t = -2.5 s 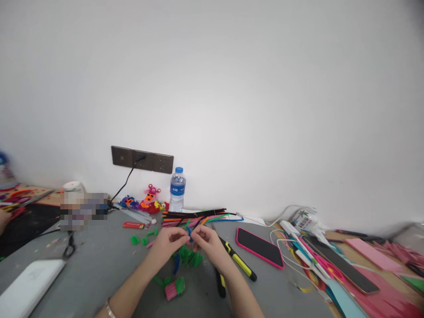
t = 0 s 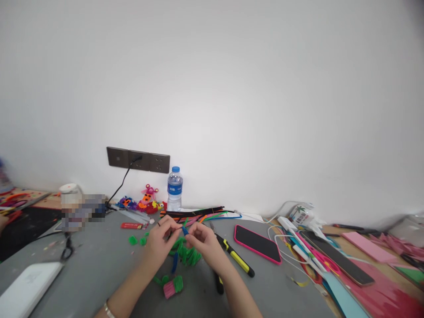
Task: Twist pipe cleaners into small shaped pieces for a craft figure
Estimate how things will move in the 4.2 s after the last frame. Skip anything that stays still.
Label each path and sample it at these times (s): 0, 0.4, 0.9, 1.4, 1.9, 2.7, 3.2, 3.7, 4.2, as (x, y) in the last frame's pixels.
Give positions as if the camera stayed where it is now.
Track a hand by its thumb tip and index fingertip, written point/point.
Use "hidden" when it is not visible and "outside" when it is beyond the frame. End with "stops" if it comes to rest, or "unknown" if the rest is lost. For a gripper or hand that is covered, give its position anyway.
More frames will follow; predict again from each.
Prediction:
twisted blue pipe cleaner piece: (185, 231) (188, 232) (190, 231) (190, 233) (190, 233) (188, 227) (185, 228) (182, 229) (133, 214)
short blue pipe cleaner piece: (175, 262) (175, 262) (175, 262) (172, 254) (173, 255) (180, 225) (182, 227) (178, 226) (129, 211)
left hand: (179, 228)/(181, 231) (181, 238)/(181, 241) (177, 262)/(175, 258) (169, 264)/(178, 256) (166, 260)/(182, 256) (183, 228)/(179, 225) (186, 232)/(187, 223) (178, 223)/(180, 220) (134, 205)/(133, 204)
right hand: (185, 234)/(190, 238) (190, 233)/(194, 235) (193, 231)/(195, 233) (194, 232)/(196, 233) (193, 233)/(196, 235) (191, 228)/(191, 232) (188, 230)/(190, 235) (189, 228)/(189, 234) (200, 220)/(199, 227)

